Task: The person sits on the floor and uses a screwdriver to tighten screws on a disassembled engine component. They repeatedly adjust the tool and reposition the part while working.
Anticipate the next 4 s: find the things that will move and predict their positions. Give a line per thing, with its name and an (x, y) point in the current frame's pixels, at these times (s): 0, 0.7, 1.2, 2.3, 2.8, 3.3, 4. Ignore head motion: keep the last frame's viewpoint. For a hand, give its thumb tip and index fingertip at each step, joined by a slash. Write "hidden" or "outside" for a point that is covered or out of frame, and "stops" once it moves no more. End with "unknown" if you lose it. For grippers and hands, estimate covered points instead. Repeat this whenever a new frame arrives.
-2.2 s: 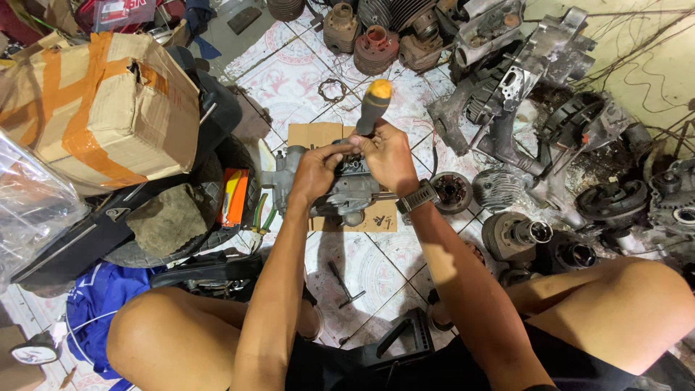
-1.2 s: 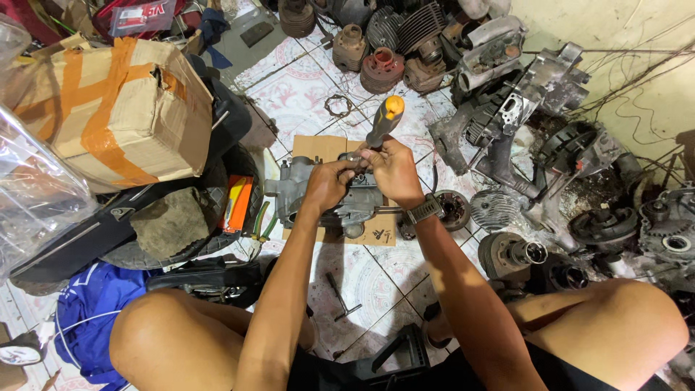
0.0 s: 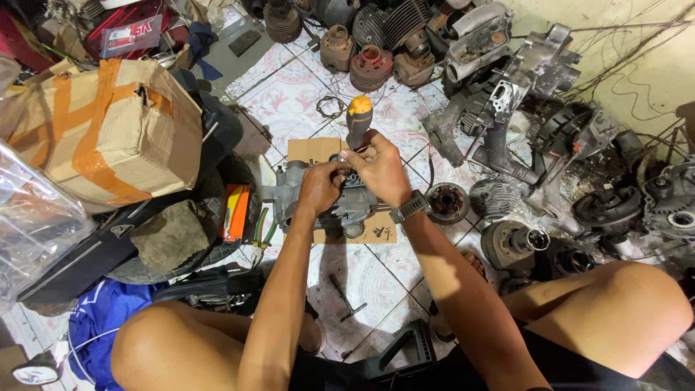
grey and orange screwdriver: (356, 133) (353, 131) (362, 123) (370, 125) (359, 131) stops

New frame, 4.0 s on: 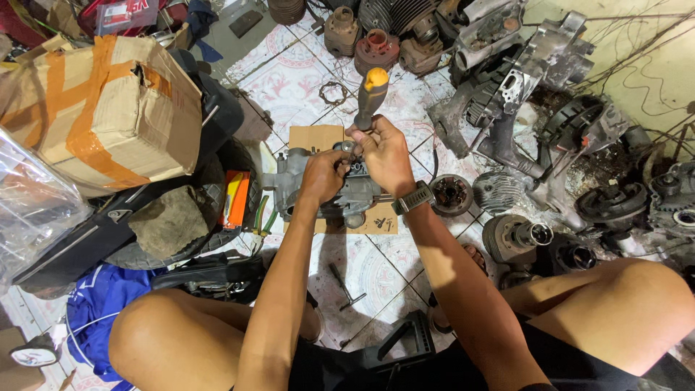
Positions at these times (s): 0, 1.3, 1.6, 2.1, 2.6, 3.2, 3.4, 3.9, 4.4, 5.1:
grey and orange screwdriver: (365, 112) (368, 115) (365, 110) (373, 113) (370, 112) (370, 107) (379, 114) (364, 108) (371, 111) (379, 110)

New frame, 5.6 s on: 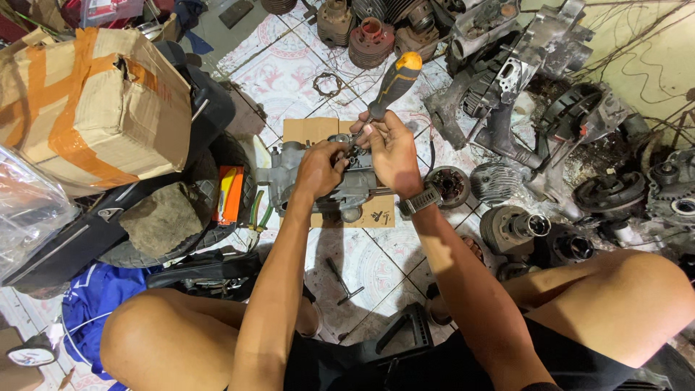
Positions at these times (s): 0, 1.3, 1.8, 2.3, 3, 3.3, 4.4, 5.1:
grey and orange screwdriver: (381, 102) (487, 97) (474, 114) (458, 113) (466, 114) (491, 97) (434, 80) (364, 101)
small metal screw: hidden hidden (377, 223) (384, 217) (390, 216) (393, 216) hidden hidden
left hand: (346, 161)/(347, 151) (427, 222)/(424, 216) (388, 226)/(388, 226) (387, 224)/(384, 225) (377, 242)/(374, 240) (401, 234)/(400, 230) (383, 213)/(382, 214) (321, 151)/(326, 144)
right hand: (367, 125)/(360, 117) (464, 135)/(460, 130) (460, 145)/(456, 142) (445, 144)/(441, 140) (444, 151)/(439, 142) (461, 131)/(456, 129) (412, 117)/(411, 110) (352, 125)/(353, 118)

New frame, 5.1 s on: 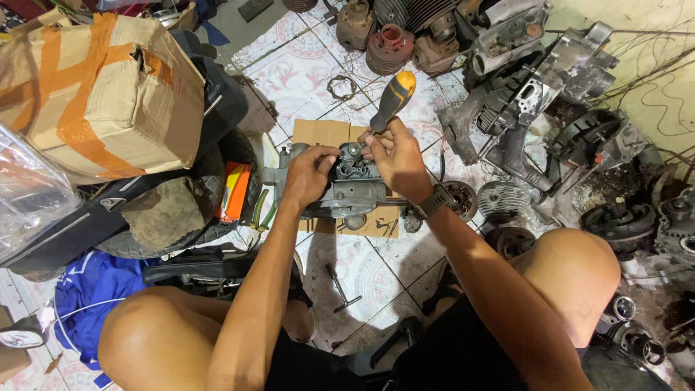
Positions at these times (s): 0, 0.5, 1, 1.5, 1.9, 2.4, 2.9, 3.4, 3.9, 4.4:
grey and orange screwdriver: (383, 115) (380, 118) (378, 118) (376, 118) (375, 118) (371, 119) (372, 113) (369, 116) (365, 123) (365, 120)
left hand: (333, 159)/(339, 153) (335, 160)/(342, 153) (335, 159)/(342, 152) (337, 158)/(344, 151) (342, 159)/(349, 152) (348, 158)/(350, 153) stops
right hand: (369, 139)/(370, 131) (366, 138)/(369, 131) (362, 138)/(367, 131) (361, 136)/(366, 128) (360, 138)/(364, 129) (349, 139)/(364, 115) (354, 115)/(368, 107) (353, 121)/(365, 117) (351, 130)/(353, 120) (349, 147)/(356, 132)

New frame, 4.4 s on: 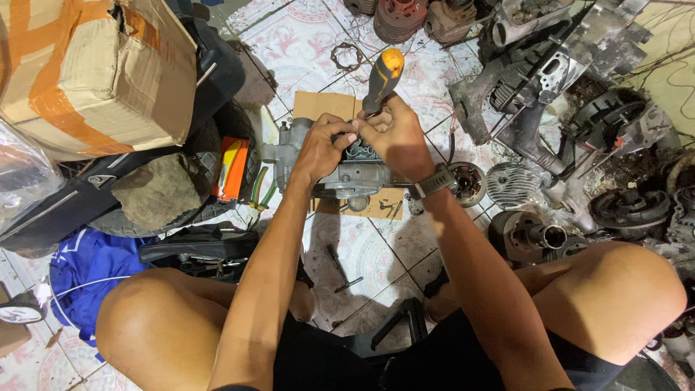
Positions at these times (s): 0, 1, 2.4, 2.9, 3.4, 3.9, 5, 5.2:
right hand: (358, 126)/(366, 109) (367, 117)/(372, 110) (361, 115)/(369, 109) (361, 117)/(367, 107) (367, 114)/(370, 109) (365, 116)/(365, 110) (370, 115)/(371, 106) (361, 115)/(369, 106)

